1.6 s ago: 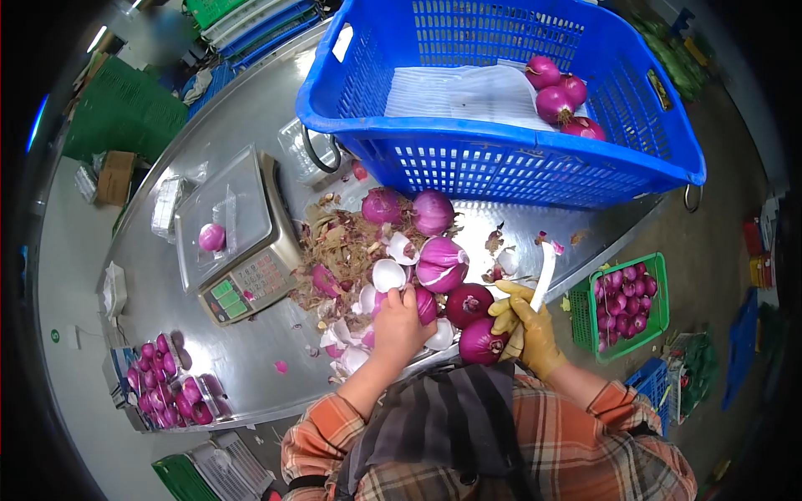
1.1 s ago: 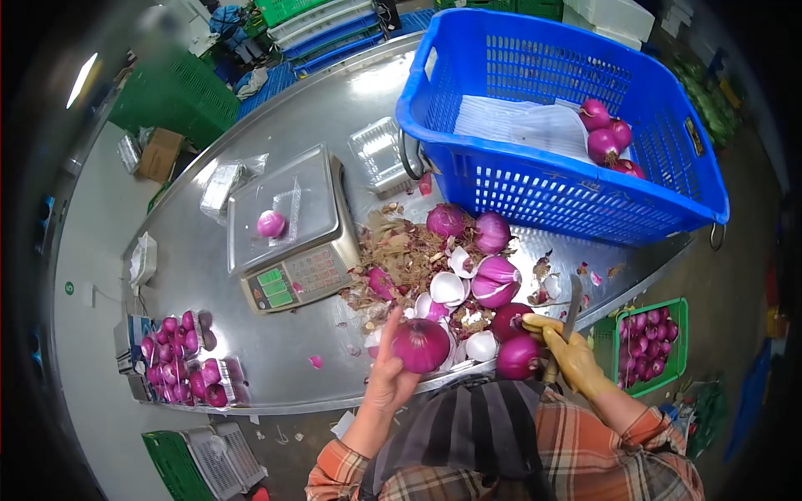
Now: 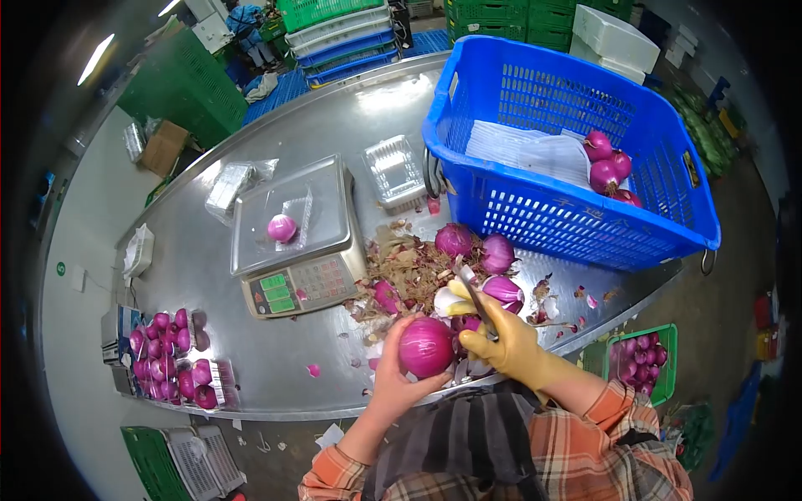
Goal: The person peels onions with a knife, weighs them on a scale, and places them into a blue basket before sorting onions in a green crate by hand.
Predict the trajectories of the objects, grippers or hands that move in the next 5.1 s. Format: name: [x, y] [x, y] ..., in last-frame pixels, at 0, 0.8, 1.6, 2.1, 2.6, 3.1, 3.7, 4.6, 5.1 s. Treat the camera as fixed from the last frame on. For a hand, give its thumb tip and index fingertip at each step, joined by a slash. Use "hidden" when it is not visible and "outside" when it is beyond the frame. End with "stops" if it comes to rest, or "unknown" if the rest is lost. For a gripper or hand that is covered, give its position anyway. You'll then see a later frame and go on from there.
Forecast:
curved paring knife: [479, 304] [478, 301] [460, 307] [462, 306] [454, 305] [448, 333] [477, 283] [548, 318] [613, 309]
left hand: [451, 376]/[411, 318] [443, 367]/[406, 310] [441, 382]/[419, 339] [428, 367]/[398, 317] [444, 373]/[408, 325] [438, 368]/[411, 325] [433, 381]/[414, 327] [455, 299]/[441, 277] [556, 282]/[574, 270]
right hand: [462, 336]/[456, 297] [456, 319]/[434, 302] [475, 323]/[455, 292] [434, 353]/[429, 316] [437, 357]/[425, 323] [444, 368]/[426, 320] [468, 313]/[467, 281] [532, 336]/[526, 326] [603, 317]/[593, 316]

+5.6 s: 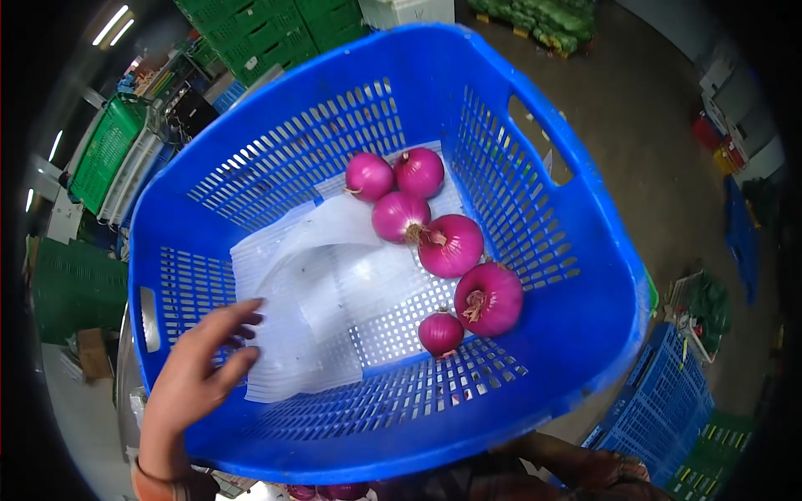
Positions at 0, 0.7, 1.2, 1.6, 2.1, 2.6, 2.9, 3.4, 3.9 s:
curved paring knife: hidden hidden hidden hidden outside outside outside outside [303, 499]
small red onion: [440, 333] [420, 318] [360, 473] outside outside outside outside outside outside
left hand: [259, 355]/[258, 312] [432, 342]/[423, 302] unknown

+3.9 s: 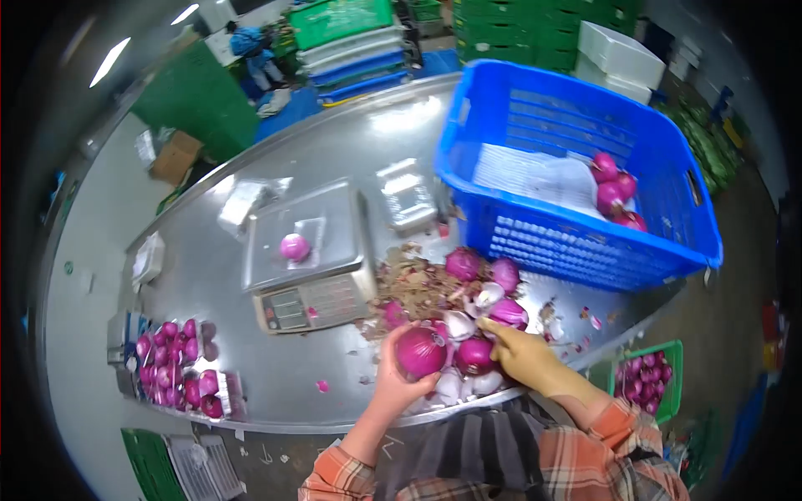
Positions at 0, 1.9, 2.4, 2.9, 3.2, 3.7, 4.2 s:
curved paring knife: [476, 326] [594, 489] [619, 479] [646, 467] [662, 458] [653, 413] [441, 373]
small red onion: [420, 352] hidden hidden hidden hidden [304, 224] [304, 224]
red onion: hidden [647, 416] [663, 416] [685, 415] [703, 414] [627, 433] [426, 371]
left hand: [438, 373]/[407, 323] [633, 418]/[634, 415] unknown
right hand: [498, 344]/[485, 326] [597, 484]/[589, 481] unknown

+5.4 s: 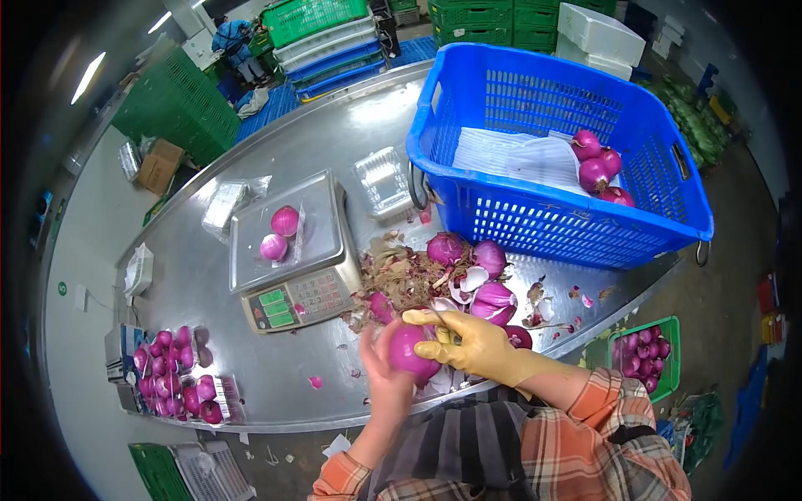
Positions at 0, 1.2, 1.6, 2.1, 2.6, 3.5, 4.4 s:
curved paring knife: [446, 331] [439, 329] [450, 319] [455, 327] [444, 337] [552, 400] hidden
red onion: [411, 352] [416, 348] [414, 353] [423, 344] [427, 354] [455, 294] hidden
left hand: [403, 358]/[387, 322] [425, 373]/[405, 331] [419, 383]/[401, 323] [427, 360]/[404, 329] [422, 367]/[417, 339] [452, 312]/[437, 273] [586, 420]/[572, 401]
right hand: [422, 349]/[415, 315] [449, 352]/[446, 330] [441, 331]/[431, 345] [433, 348]/[442, 322] [434, 360]/[450, 332] [537, 402]/[533, 385] [587, 471]/[585, 468]

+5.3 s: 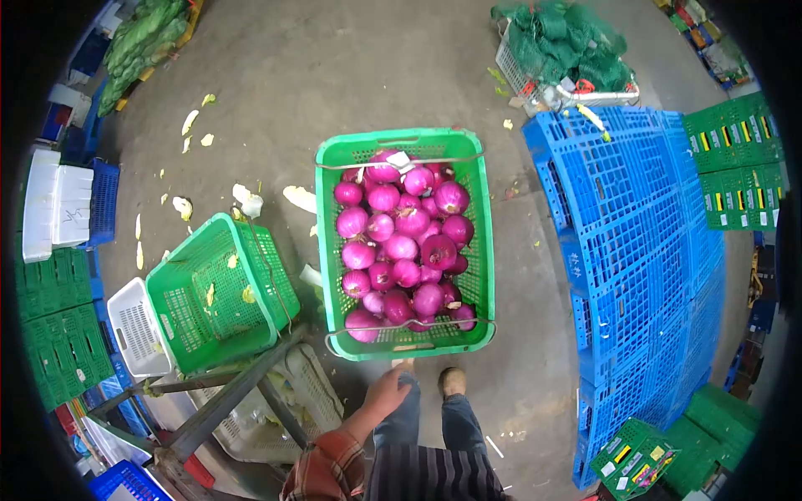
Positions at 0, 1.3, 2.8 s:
left hand: [411, 384]/[401, 372] [425, 248]/[406, 243] [469, 283]/[468, 280]
right hand: outside [559, 354]/[557, 366] [558, 352]/[555, 362]

